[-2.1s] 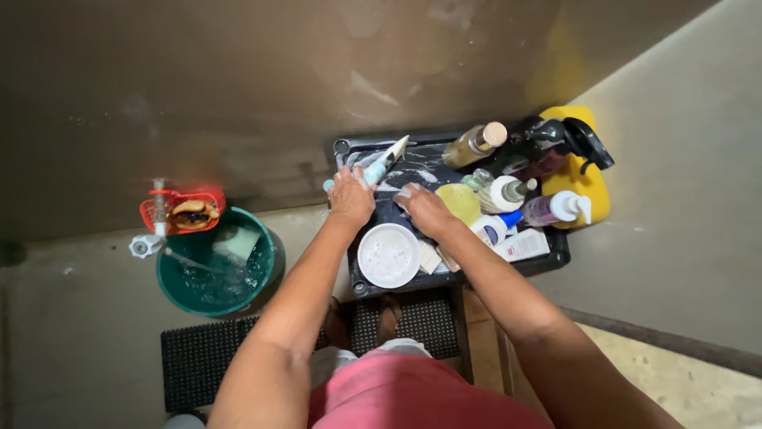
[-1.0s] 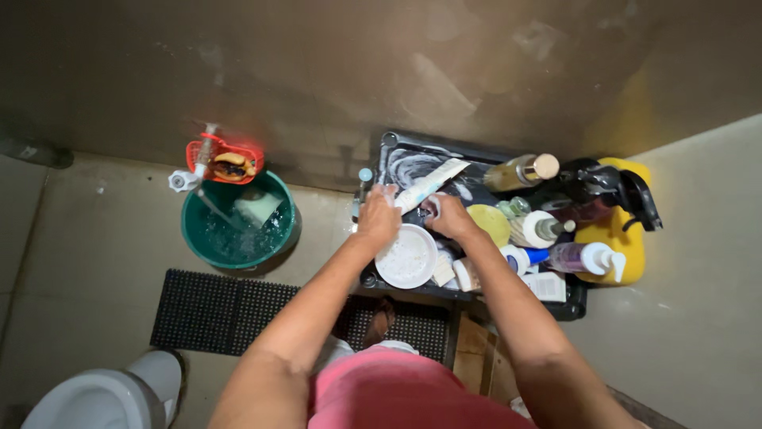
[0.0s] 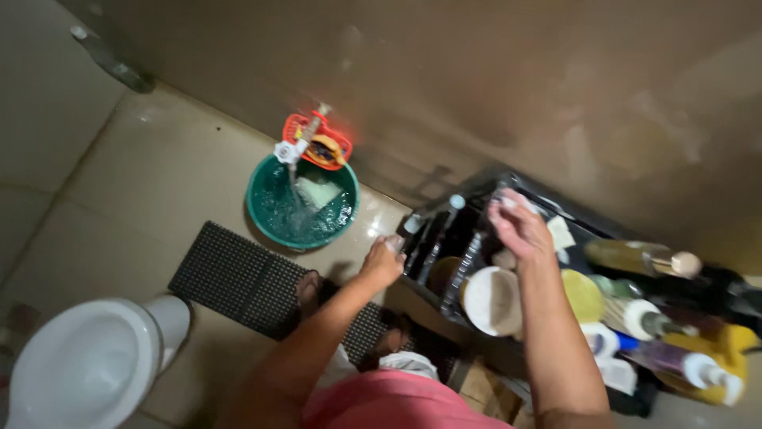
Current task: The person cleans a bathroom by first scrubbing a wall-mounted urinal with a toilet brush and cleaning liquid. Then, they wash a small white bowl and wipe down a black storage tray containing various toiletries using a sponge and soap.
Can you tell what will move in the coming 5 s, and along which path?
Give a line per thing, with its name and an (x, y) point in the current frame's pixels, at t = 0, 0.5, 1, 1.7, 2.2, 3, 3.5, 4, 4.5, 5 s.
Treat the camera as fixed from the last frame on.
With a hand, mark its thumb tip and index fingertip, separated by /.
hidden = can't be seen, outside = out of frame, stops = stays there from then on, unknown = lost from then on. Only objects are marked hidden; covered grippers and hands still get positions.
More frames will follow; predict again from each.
cream-white tube with light blue print: (556, 234) (556, 234) (556, 234) (582, 191) (632, 198) (627, 191) (633, 210) stops
round yellow sponge: (579, 297) (579, 297) (579, 297) (597, 228) (633, 208) (590, 223) (619, 288) (622, 285) (631, 285) (644, 236)
pink and white tube with black cap: hidden hidden hidden hidden (612, 263) (612, 263) (612, 263) (609, 244) (605, 225) (639, 241)
left hand: (402, 254)/(397, 236) (299, 266)/(294, 253) (346, 232)/(346, 219) (533, 216)/(533, 185) (557, 237)/(564, 207) (562, 177)/(544, 182) (557, 227)/(567, 218) (566, 241)/(575, 233) (550, 209)/(554, 193) (573, 255)/(559, 232)
right hand: (509, 204)/(506, 193) (350, 172)/(346, 162) (414, 181)/(412, 166) (565, 238)/(576, 213) (571, 205)/(603, 186) (574, 222)/(572, 217) (614, 284)/(607, 279) (613, 281)/(605, 272) (620, 277)/(608, 265) (625, 229)/(617, 220)

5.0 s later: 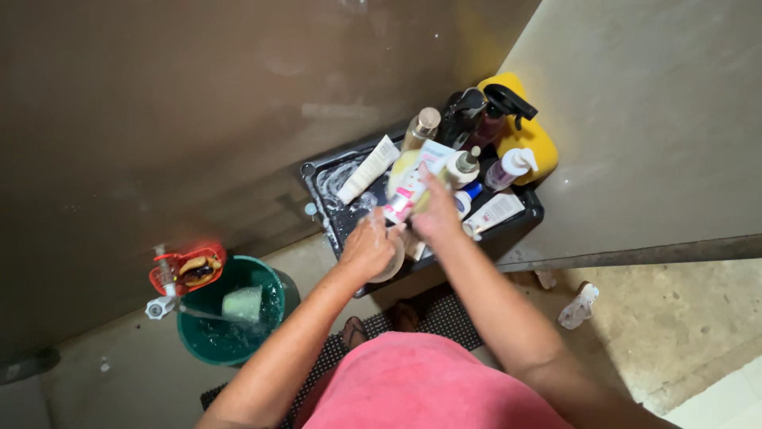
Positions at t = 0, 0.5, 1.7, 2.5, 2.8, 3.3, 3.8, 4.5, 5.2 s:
round yellow sponge: (411, 179) (459, 159) (460, 145) (430, 230) (432, 228) (416, 219) (427, 209) (451, 214) (422, 192)
pink and white tube with black cap: (416, 184) (434, 171) (409, 181) (343, 179) (351, 176) (344, 187) stops
white lotion bottle with blue pump: (457, 204) (457, 204) (457, 204) (457, 204) (457, 204) (401, 219) (413, 209) (436, 220) (399, 178)
left hand: (399, 227)/(382, 218) (427, 176)/(430, 185) (411, 198)/(415, 201) (337, 197)/(332, 180) (344, 198)/(342, 177) (386, 231)/(381, 199) (399, 237)/(406, 203) (423, 235)/(423, 211) (415, 182)/(396, 169)
right hand: (420, 176)/(419, 170) (445, 149)/(442, 150) (444, 145)/(451, 133) (444, 254)/(409, 223) (439, 245)/(405, 228) (416, 235)/(408, 208) (422, 231)/(417, 195) (434, 216)/(435, 203) (413, 200)/(425, 174)

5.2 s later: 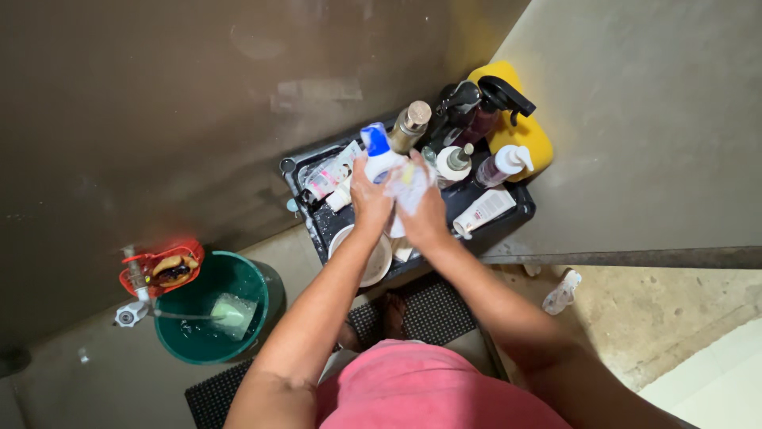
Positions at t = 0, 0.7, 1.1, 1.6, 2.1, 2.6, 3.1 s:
round yellow sponge: (408, 182) (401, 229) (426, 209) (483, 211) (441, 209) (484, 192) (470, 187)
white lotion bottle with blue pump: (386, 169) (381, 168) (389, 183) (405, 172) stops
white tube with red label: (483, 211) (483, 211) (483, 211) (481, 222) (471, 214) (449, 213) (449, 193)
left hand: (400, 171)/(381, 157) (371, 140)/(366, 131) (404, 172)/(389, 164) (410, 176)/(410, 148) (389, 201)/(360, 176) (459, 237)/(453, 217) (432, 247)/(433, 235)
right hand: (399, 189)/(410, 162) (413, 187)/(384, 190) (414, 206)/(415, 196) (483, 230)/(462, 210) (441, 230)/(424, 202) (460, 197)/(466, 168) (436, 197)/(466, 157)

